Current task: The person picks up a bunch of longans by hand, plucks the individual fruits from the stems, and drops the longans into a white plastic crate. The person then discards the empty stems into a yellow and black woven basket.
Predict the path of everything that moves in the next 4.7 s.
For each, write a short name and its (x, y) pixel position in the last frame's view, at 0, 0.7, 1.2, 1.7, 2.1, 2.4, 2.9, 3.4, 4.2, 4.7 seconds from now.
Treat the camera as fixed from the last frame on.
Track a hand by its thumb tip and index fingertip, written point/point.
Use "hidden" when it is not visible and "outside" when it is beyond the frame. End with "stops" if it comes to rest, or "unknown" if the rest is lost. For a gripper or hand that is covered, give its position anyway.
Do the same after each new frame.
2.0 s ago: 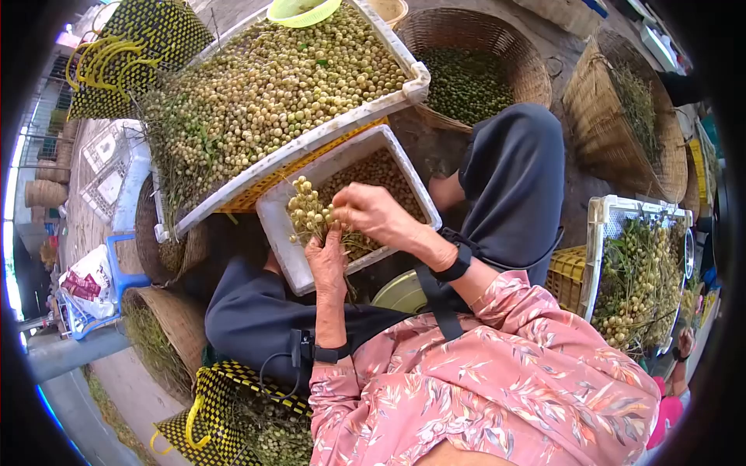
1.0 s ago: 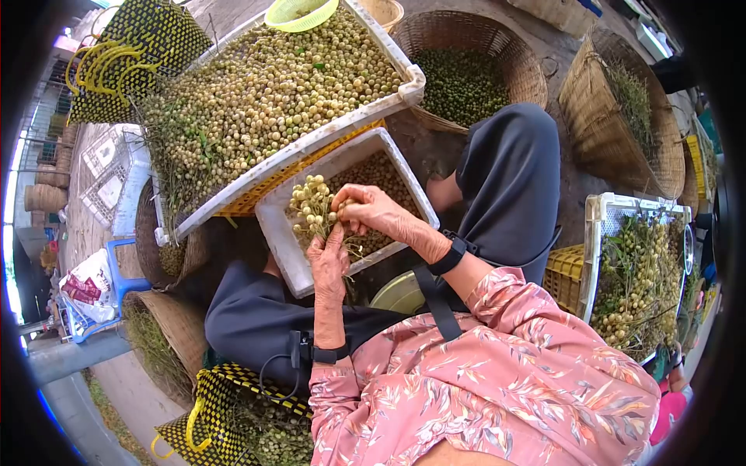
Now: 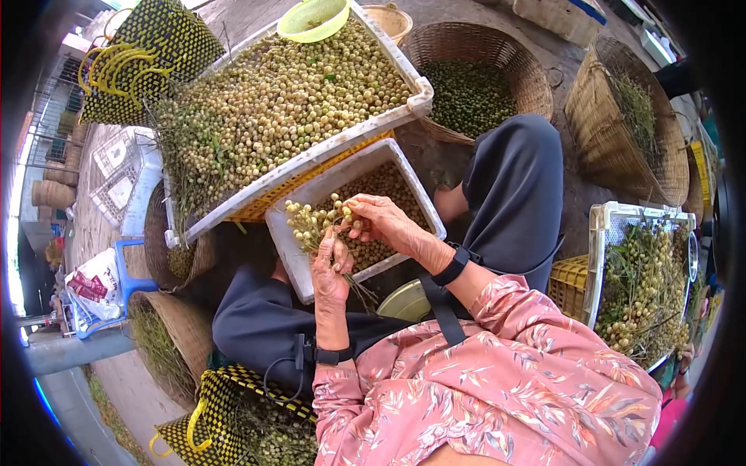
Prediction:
bunch of longans on stems: (317, 226) (313, 232) (319, 233) (325, 231) (325, 231) (322, 233) (316, 233) (311, 235) (304, 240) (305, 238)
left hand: (326, 234)/(338, 229) (320, 234)/(336, 229) (328, 237)/(341, 235) (335, 239)/(348, 238) (339, 241)/(351, 242) (333, 241)/(348, 243) (325, 237)/(342, 238) (316, 237)/(334, 236) stops
right hand: (351, 207)/(346, 211) (369, 198)/(367, 199) (369, 185)/(364, 192) (353, 202)/(351, 210) (349, 217)/(351, 218) (348, 220)/(346, 214) (365, 205)/(357, 204) (358, 204)/(358, 207) (340, 232)/(343, 235) (334, 234)/(343, 241)

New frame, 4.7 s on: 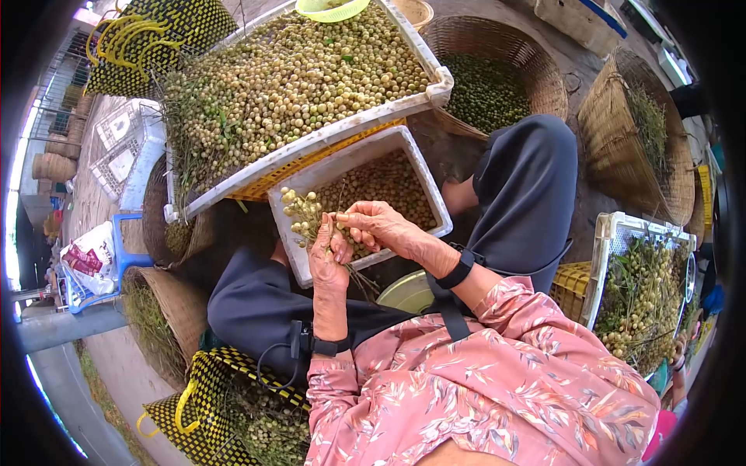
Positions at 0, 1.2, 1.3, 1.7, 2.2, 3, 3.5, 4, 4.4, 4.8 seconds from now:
bunch of longans on stems: (312, 220) (321, 208) (321, 209) (320, 205) (312, 214) (324, 210) (336, 221) (321, 206) (337, 208) (334, 210)
left hand: (323, 220)/(338, 220) (341, 219)/(345, 219) (338, 220)/(343, 220) (342, 218)/(343, 216) (330, 216)/(334, 210) (339, 216)/(351, 209) (345, 219)/(355, 221) (324, 216)/(334, 216) (337, 217)/(343, 226) (340, 216)/(348, 223)
right hand: (344, 218)/(352, 226) (351, 215)/(353, 214) (352, 208)/(355, 212) (348, 215)/(355, 211) (356, 210)/(357, 194) (346, 221)/(356, 216) (357, 243)/(358, 235) (356, 221)/(357, 227) (349, 209)/(348, 212) (347, 216)/(348, 216)

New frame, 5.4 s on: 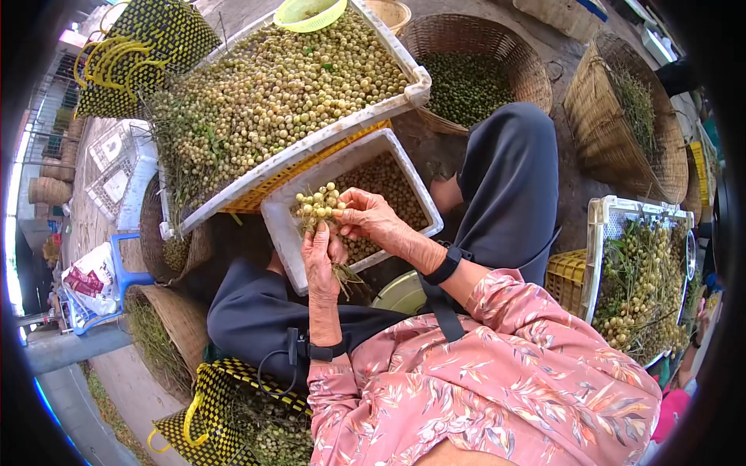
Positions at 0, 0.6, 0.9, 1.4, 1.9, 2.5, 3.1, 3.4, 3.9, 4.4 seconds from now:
bunch of longans on stems: (319, 212) (312, 216) (326, 215) (324, 217) (328, 218) (322, 224) (327, 225) (331, 224) (318, 223) (318, 224)
left hand: (321, 225)/(331, 232) (317, 226)/(324, 226) (328, 228)/(331, 219) (320, 234)/(333, 230) (324, 234)/(336, 231) (315, 237)/(326, 239) (316, 238)/(328, 242) (318, 237)/(330, 243) (309, 236)/(320, 240) (305, 239)/(316, 248)
right hand: (337, 212)/(338, 209) (363, 184)/(354, 183) (349, 191)/(348, 193) (349, 197)/(347, 203) (357, 180)/(354, 188) (336, 205)/(336, 205) (335, 214)/(331, 209) (341, 212)/(339, 211) (350, 191)/(347, 193) (359, 188)/(355, 195)

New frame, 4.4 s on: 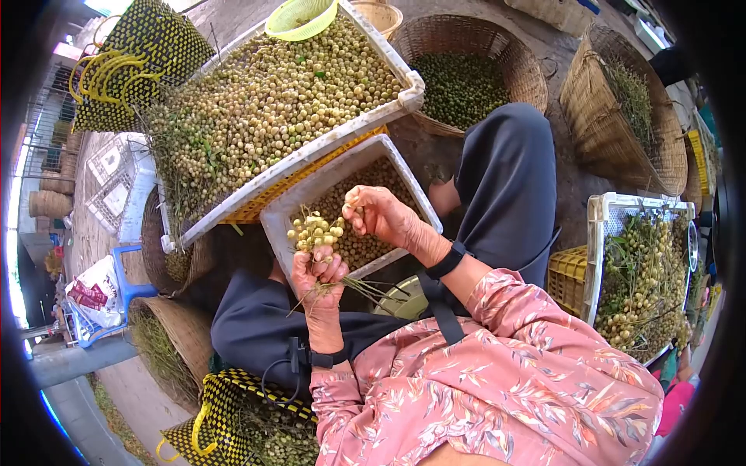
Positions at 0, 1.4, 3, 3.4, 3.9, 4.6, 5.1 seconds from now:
left hand: (304, 250)/(315, 259) (311, 245)/(321, 249) (309, 244)/(317, 247) (307, 244)/(313, 250) (311, 244)/(316, 251) (310, 243)/(320, 250) (319, 242)/(331, 247)
right hand: (355, 198)/(351, 205) (347, 201)/(348, 205) (338, 220)/(337, 216) (342, 218)/(335, 216) (338, 226)/(333, 223) stops

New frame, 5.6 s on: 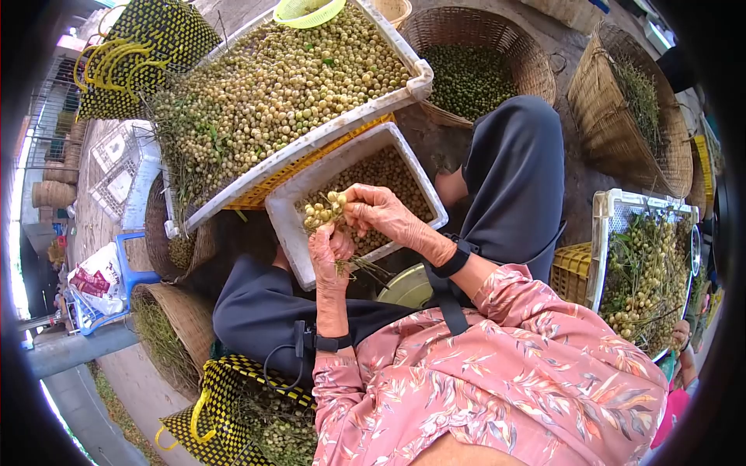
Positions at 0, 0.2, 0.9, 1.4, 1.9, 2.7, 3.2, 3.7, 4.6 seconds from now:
left hand: (329, 224)/(335, 235) (329, 222)/(330, 237) (325, 222)/(330, 227) (328, 223)/(332, 221) (323, 226)/(328, 227) (317, 224)/(330, 221) (333, 227)/(347, 227) stops
right hand: (347, 207)/(342, 211) (349, 204)/(344, 202) (345, 191)/(345, 198) (356, 206)/(356, 209) (350, 194)/(350, 195) (353, 194)/(352, 188) (344, 201)/(345, 201) (345, 212)/(345, 214) (350, 202)/(354, 201)

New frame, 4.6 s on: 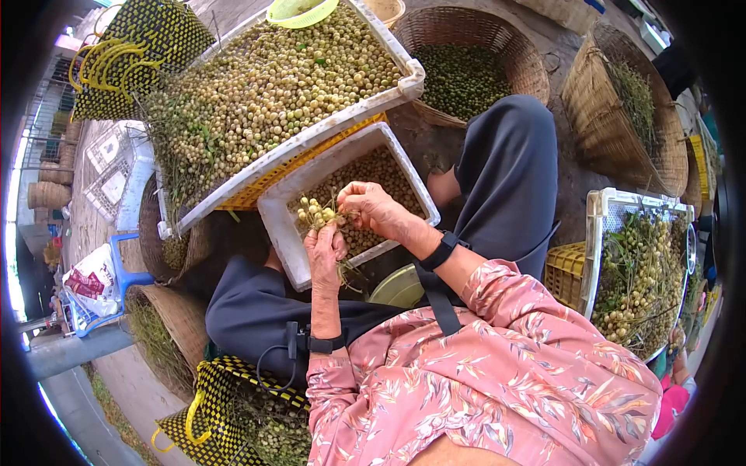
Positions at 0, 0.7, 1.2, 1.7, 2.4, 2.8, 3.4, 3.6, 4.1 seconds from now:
left hand: (329, 223)/(334, 227) (331, 222)/(333, 228) (336, 224)/(339, 229) (323, 221)/(329, 224) (307, 219)/(318, 219) (327, 219)/(335, 215) (316, 220)/(334, 217) (319, 214)/(335, 215) (316, 217)/(325, 212)
right hand: (341, 202)/(345, 201) (338, 219)/(332, 213) (339, 213)/(337, 212) (327, 227)/(334, 224) (346, 204)/(349, 202) (332, 208)/(335, 204) (334, 212)/(336, 208) (331, 223)/(338, 219) (330, 217)/(334, 215)

